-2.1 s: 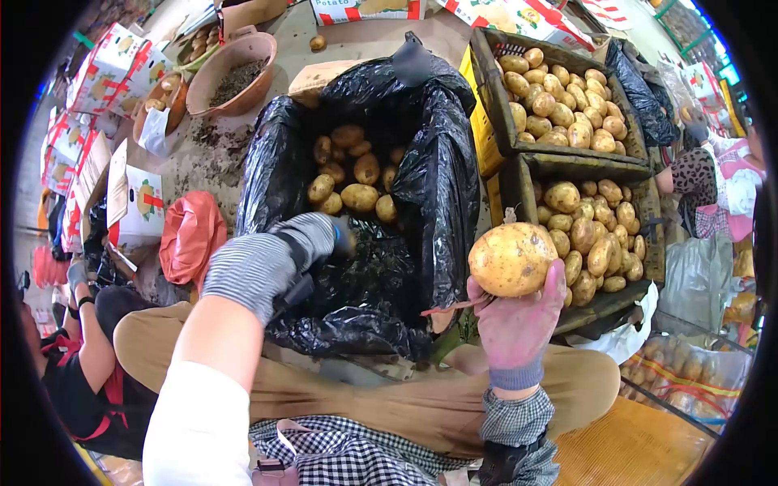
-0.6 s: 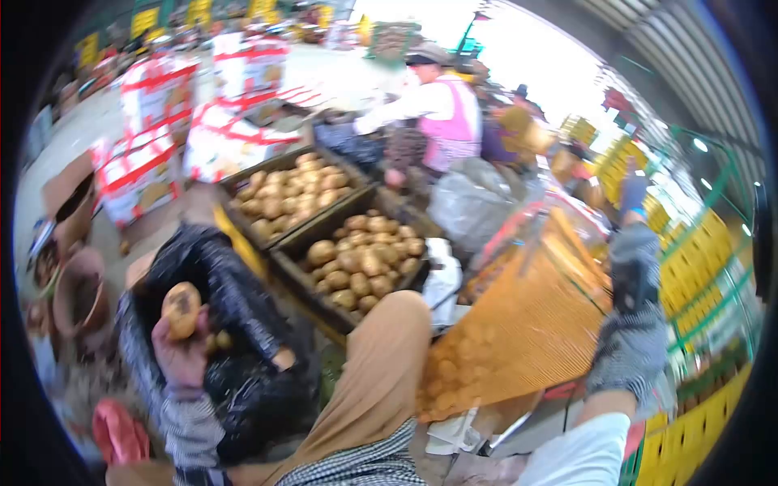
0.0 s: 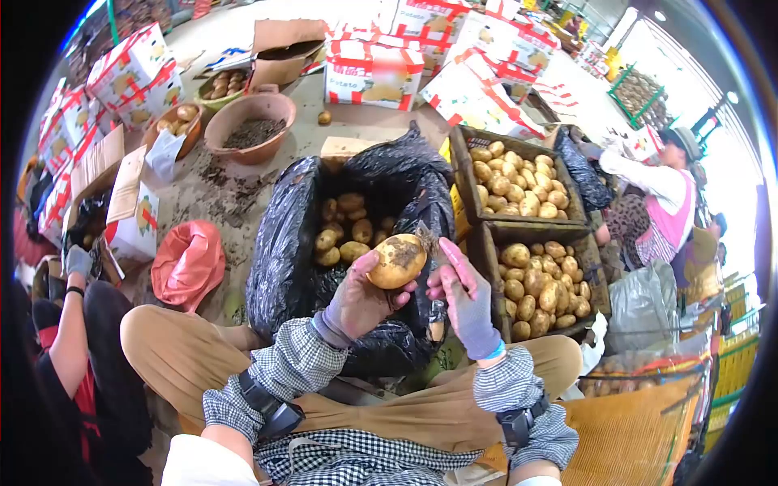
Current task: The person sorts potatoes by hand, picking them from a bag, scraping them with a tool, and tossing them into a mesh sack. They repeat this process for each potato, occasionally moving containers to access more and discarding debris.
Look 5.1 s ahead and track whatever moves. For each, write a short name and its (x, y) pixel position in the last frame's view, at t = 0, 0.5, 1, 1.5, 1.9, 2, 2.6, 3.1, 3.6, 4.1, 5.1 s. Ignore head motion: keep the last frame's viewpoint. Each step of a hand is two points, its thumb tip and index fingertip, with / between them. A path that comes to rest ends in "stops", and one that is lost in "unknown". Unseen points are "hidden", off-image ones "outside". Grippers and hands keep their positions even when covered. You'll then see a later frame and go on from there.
small scraping knife with red cord: (427, 241) (408, 263) (437, 239) (445, 232) (495, 242) (551, 248) (524, 242) (424, 262) (422, 265) (401, 274) (425, 247)
oval potato with a dirt patch: (397, 260) (387, 260) (385, 257) (428, 272) (455, 270) (513, 263) hidden hidden hidden hidden hidden
oblong yellow potato: (326, 239) (326, 239) (326, 239) (326, 239) (326, 239) (326, 239) (347, 240) (402, 270) (391, 278) (378, 280) (426, 276)
left hand: (370, 250)/(404, 248) (369, 258)/(382, 248) (395, 283)/(367, 233) (411, 299)/(396, 244) (384, 249)/(393, 240) (350, 199)/(358, 206) (350, 252)/(353, 234) (403, 294)/(408, 248) (373, 253)/(404, 260) (364, 259)/(392, 267) (383, 249)/(402, 247)
right hand: (447, 272)/(445, 243) (418, 277)/(412, 257) (440, 266)/(436, 248) (434, 291)/(432, 253) (448, 286)/(478, 253) (499, 277)/(530, 255) (504, 270)/(510, 254) (436, 292)/(434, 264) (439, 286)/(434, 264) (416, 292)/(408, 273) (453, 269)/(428, 261)

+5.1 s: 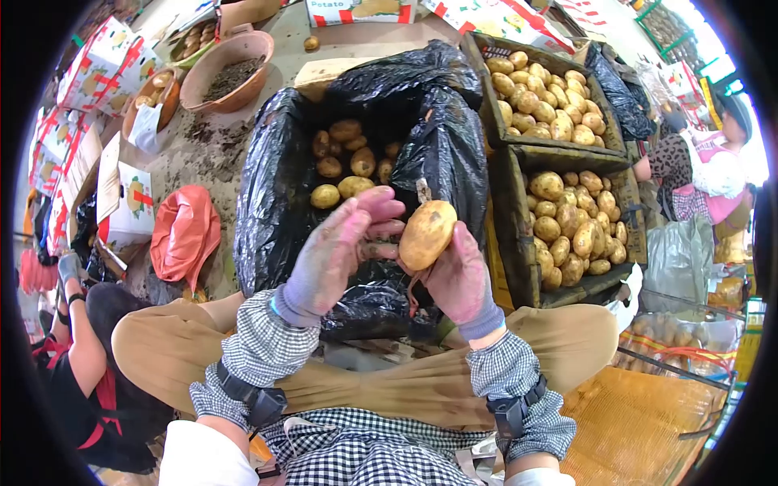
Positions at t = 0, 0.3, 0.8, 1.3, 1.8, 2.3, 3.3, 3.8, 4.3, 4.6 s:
small scraping knife with red cord: (423, 193) (473, 186) (534, 191) (471, 196) (451, 197) (504, 191) (442, 191) hidden hidden hidden
oblong yellow potato: (427, 234) (504, 236) hidden hidden hidden hidden hidden hidden hidden hidden
small round yellow potato: (325, 196) (333, 196) (354, 197) (390, 198) (405, 243) (526, 234) (479, 220) (506, 251) (497, 246) (492, 239)
large oval yellow potato: (355, 187) (355, 187) (355, 187) (355, 187) (355, 187) (355, 187) (416, 229) (427, 244) (414, 236) (413, 240)
left hand: (355, 208)/(388, 197) (307, 162)/(345, 162) (331, 203)/(328, 188) (394, 237)/(388, 178) (408, 286)/(392, 200) (365, 152)/(356, 135) (430, 277)/(411, 186) (431, 281)/(415, 206) (419, 271)/(385, 189) (421, 286)/(361, 180)
right hand: (463, 225)/(429, 210) (534, 219)/(491, 196) (572, 225)/(542, 198) (483, 227)/(485, 197) (451, 245)/(440, 215) (562, 240)/(516, 216) (515, 227)/(464, 209) (533, 249)/(495, 220) (530, 245)/(486, 218) (529, 244)/(480, 216)

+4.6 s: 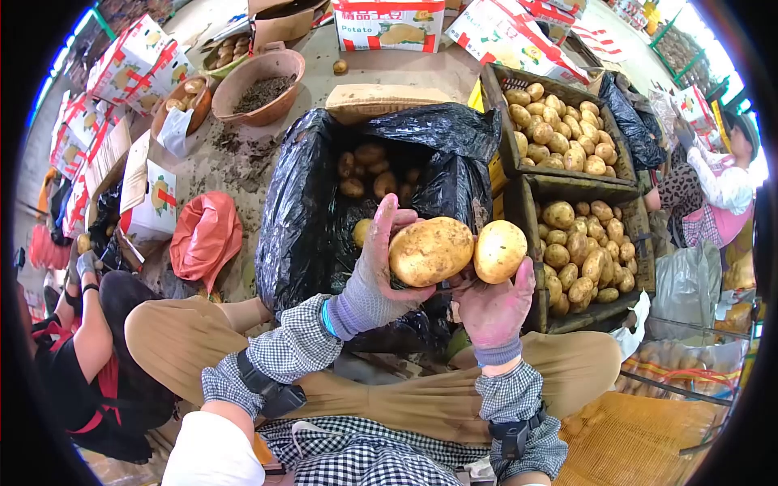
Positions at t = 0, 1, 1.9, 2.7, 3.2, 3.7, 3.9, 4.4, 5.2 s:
small scraping knife with red cord: hidden (476, 215) (489, 219) hidden hidden (515, 207) (522, 205) (505, 213) (476, 226)
small round yellow potato: (500, 252) (501, 253) (515, 255) (593, 230) hidden hidden hidden hidden hidden
large oval yellow potato: (430, 252) (427, 246) (401, 258) hidden hidden hidden hidden hidden hidden
round yellow potato with dark spots: (362, 232) (362, 232) (362, 232) (362, 232) (362, 232) (369, 229) (371, 228) (430, 239) (432, 270)
left hand: (435, 297)/(387, 196) (416, 267)/(412, 221) (370, 225)/(438, 247) (579, 207)/(578, 227) (443, 121)/(451, 138) (371, 238)/(368, 219) (373, 248)/(365, 218) (429, 259)/(429, 204) (422, 252)/(431, 225)

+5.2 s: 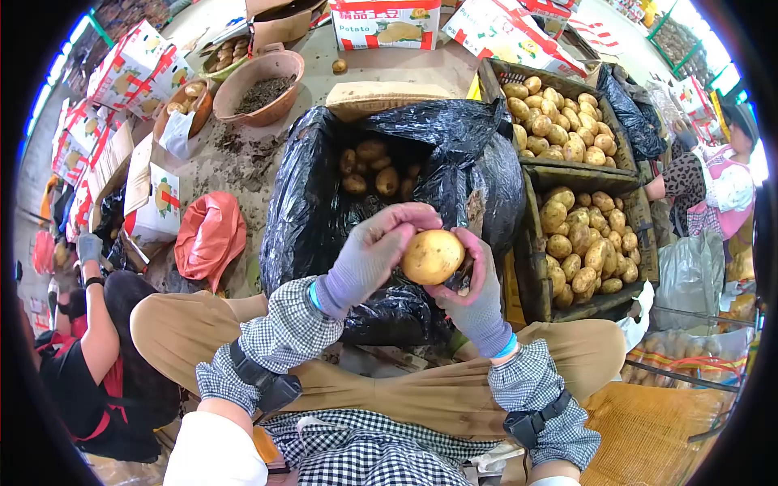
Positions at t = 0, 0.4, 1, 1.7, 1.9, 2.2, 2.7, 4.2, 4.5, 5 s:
small scraping knife with red cord: (475, 214) (474, 201) (456, 215) (574, 228) (568, 227) (555, 213) (481, 214) (559, 223) (541, 222) (507, 210)
round yellow potato with dark spots: (433, 256) (427, 239) (437, 252) (592, 227) (562, 198) hidden hidden hidden hidden hidden
oval potato with blemishes: (387, 181) (387, 181) (387, 181) (387, 181) (389, 185) (394, 190) (425, 214) (589, 208) hidden hidden
left hand: (422, 237)/(431, 213) (417, 247)/(415, 206) (402, 236)/(425, 247) (382, 183)/(372, 168) (393, 194)/(381, 184) (402, 192)/(395, 195) (406, 205)/(435, 203) (395, 197)/(388, 192) (408, 200)/(403, 195) (427, 205)/(419, 169)
right hand: (428, 286)/(460, 232) (437, 272)/(459, 221) (460, 255)/(451, 235) (597, 249)/(580, 229) (583, 248)/(574, 232) (558, 232)/(558, 219) (493, 237)/(491, 216) (598, 241)/(565, 219) (581, 234)/(549, 218) (530, 235)/(513, 223)

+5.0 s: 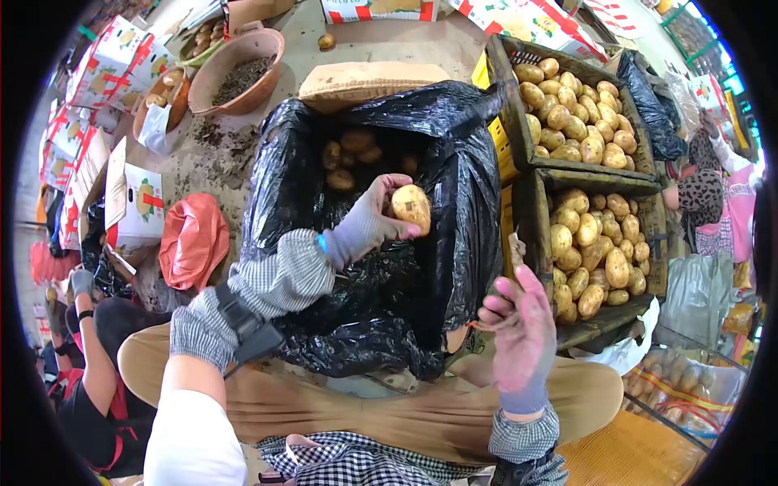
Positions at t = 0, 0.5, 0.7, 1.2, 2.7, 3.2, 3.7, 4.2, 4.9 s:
small scraping knife with red cord: (517, 255) (482, 255) (470, 266) (562, 248) (569, 272) (537, 266) (487, 313) hidden hidden
dirt-speckled potato: (411, 209) (436, 300) (433, 315) (571, 296) (579, 331) (542, 317) (480, 366) hidden hidden
rough muddy potato: hidden hidden hidden hidden hidden (400, 260) (401, 332) outside hidden
left hand: (419, 232)/(411, 182) (427, 328)/(434, 260) (433, 346)/(438, 271) (405, 198)/(402, 186) (415, 302)/(410, 284) (411, 240)/(405, 246) (361, 328)/(401, 293) (430, 368)/(472, 286) (436, 251)/(458, 238)
right hand: (541, 295)/(522, 269) (458, 317)/(474, 279) (442, 334)/(465, 284) (591, 322)/(565, 278) (597, 363)/(564, 293) (558, 329)/(529, 289) (520, 378)/(459, 308) unknown

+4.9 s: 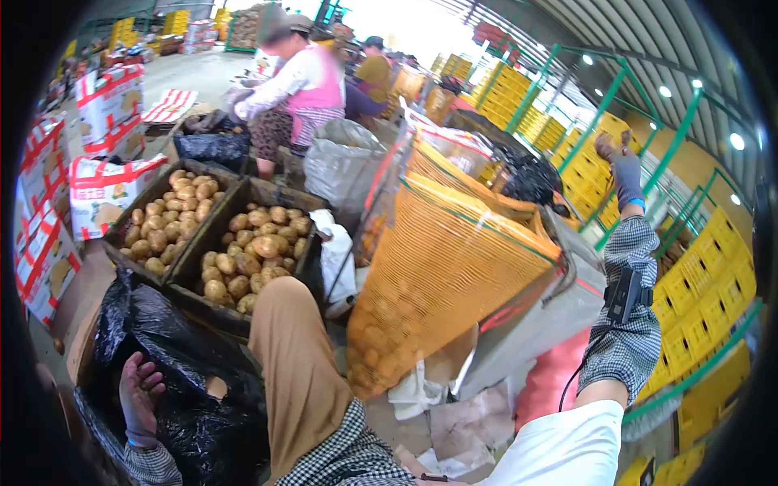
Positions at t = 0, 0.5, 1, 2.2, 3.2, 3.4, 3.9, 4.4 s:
small scraping knife with red cord: hidden hidden (150, 361) (136, 362) hidden hidden (147, 309) (135, 344)
long yellow potato: (140, 397) (140, 397) (140, 397) (164, 378) (181, 306) (189, 301) (181, 310) (171, 333)
smooth oval yellow potato: (144, 363) (144, 363) (144, 363) (144, 363) (144, 363) (144, 363) (155, 377) (130, 386)
left hand: (127, 363)/(137, 353) (124, 370)/(130, 358) (101, 402)/(101, 400) (124, 387)/(130, 368) (111, 383)/(111, 380) (144, 372)/(136, 368) (161, 380)/(151, 378) (113, 393)/(129, 379)
right hand: (604, 139)/(607, 144) (340, 186)/(323, 173) (159, 357)/(152, 352) (159, 391)/(152, 372) (169, 317)/(163, 313) (174, 305)/(172, 304) (160, 308)/(165, 311) (156, 338)/(147, 340)

